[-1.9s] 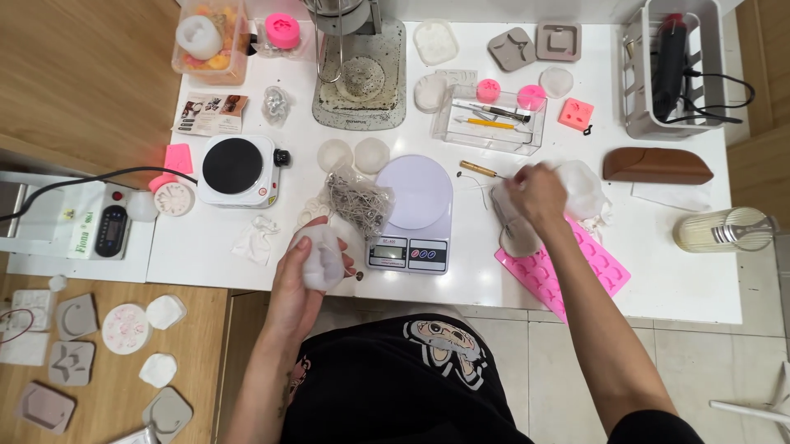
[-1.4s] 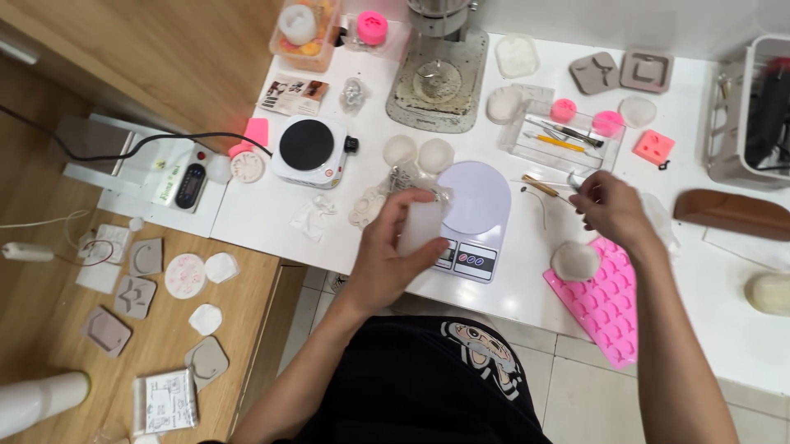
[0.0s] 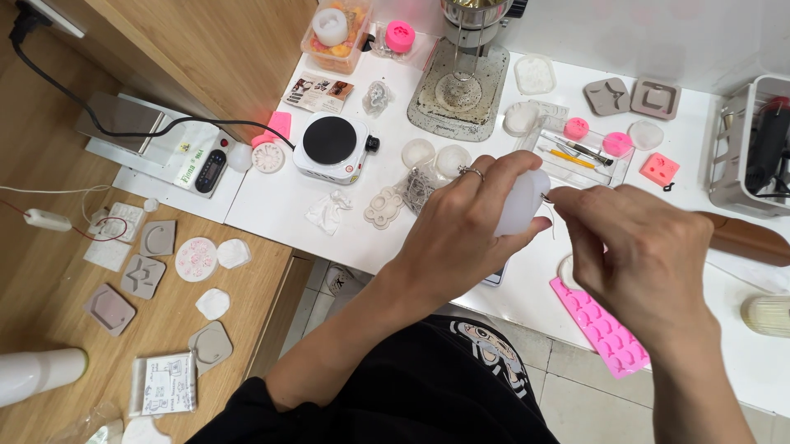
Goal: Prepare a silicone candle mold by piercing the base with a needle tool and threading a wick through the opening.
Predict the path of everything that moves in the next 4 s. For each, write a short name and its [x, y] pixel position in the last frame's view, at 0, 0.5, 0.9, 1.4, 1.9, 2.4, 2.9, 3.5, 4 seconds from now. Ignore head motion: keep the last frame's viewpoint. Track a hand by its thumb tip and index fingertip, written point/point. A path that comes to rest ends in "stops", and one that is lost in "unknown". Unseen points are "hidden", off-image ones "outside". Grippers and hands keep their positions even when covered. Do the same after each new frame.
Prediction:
translucent white silicone candle mold: [521, 202] [500, 202] [497, 192] [507, 190] [512, 189] [509, 195] [502, 209] [508, 204] [501, 207]
thin candle wick with metal tab: [549, 200] [527, 215] [529, 206] [531, 198] [533, 191] hidden hidden [552, 217] [557, 251]
left hand: [537, 224]/[530, 157] [528, 230]/[523, 175] [521, 218]/[513, 162] [513, 200]/[510, 155] [509, 199]/[508, 153] [516, 208]/[508, 152] [516, 248]/[520, 196] [531, 230]/[519, 212] [538, 245]/[509, 208]
right hand: [586, 212]/[556, 199] [548, 214]/[533, 204] [567, 193]/[549, 177] [555, 192]/[552, 189] [555, 181]/[552, 189] [566, 201]/[544, 192] [572, 219]/[544, 225] [557, 220]/[548, 199] [532, 233]/[540, 220]

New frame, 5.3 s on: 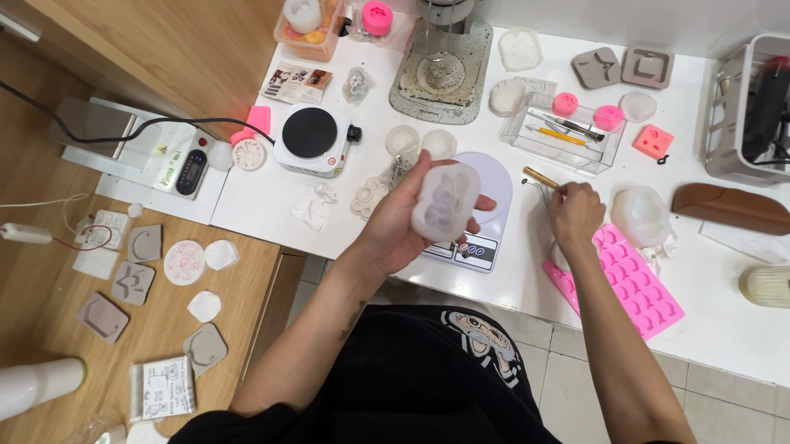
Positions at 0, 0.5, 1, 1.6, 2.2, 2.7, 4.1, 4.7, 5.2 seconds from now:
wooden-handled needle tool: [543, 179] [547, 174] hidden [500, 282] [480, 282] [457, 291] [467, 288] stops
thin candle wick with metal tab: [552, 202] [535, 202] stops
left hand: [422, 149]/[463, 167] [419, 158]/[451, 177] [437, 169]/[459, 161] [429, 169]/[458, 162] [428, 166]/[454, 162] [425, 168]/[449, 165] [415, 160]/[441, 159] stops
right hand: [559, 196]/[560, 196] [566, 190]/[563, 182] [580, 181]/[598, 180] [494, 225]/[514, 245] [478, 215]/[490, 247] [462, 211]/[473, 242] [476, 221]/[483, 234] stops

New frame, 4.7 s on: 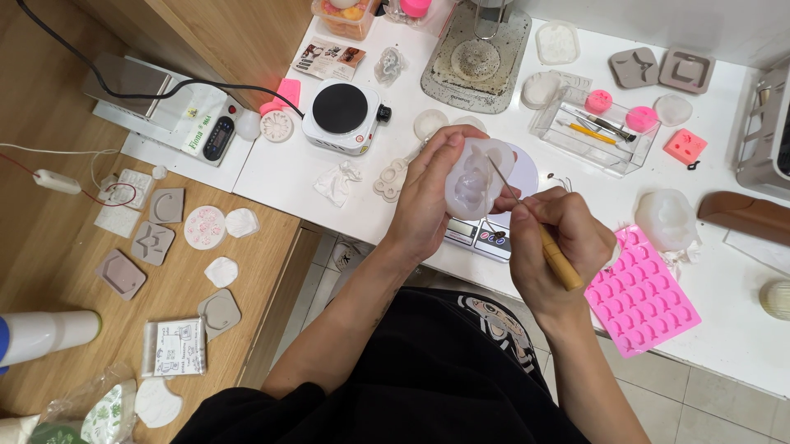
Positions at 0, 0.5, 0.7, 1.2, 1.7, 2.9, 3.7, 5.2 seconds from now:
translucent white silicone candle mold: [478, 178] [477, 178] [477, 178] [476, 179] [473, 181] [474, 179] [458, 175] [461, 169]
wooden-handled needle tool: [546, 241] [547, 233] [545, 234] [540, 242] [537, 240] [497, 247] [506, 238] [508, 223]
left hand: [456, 136]/[479, 137] [455, 134]/[479, 137] [460, 133]/[486, 135] [460, 133]/[487, 134] [460, 137]/[485, 141] [458, 137]/[480, 138] [449, 163]/[448, 135] [440, 139]/[450, 130]
right hand: [515, 202]/[523, 219] [517, 198]/[522, 216] [513, 198]/[518, 213] [510, 201]/[514, 221] [510, 198]/[514, 225] [493, 191]/[485, 206] [527, 264]/[494, 193] [490, 204]/[495, 208]

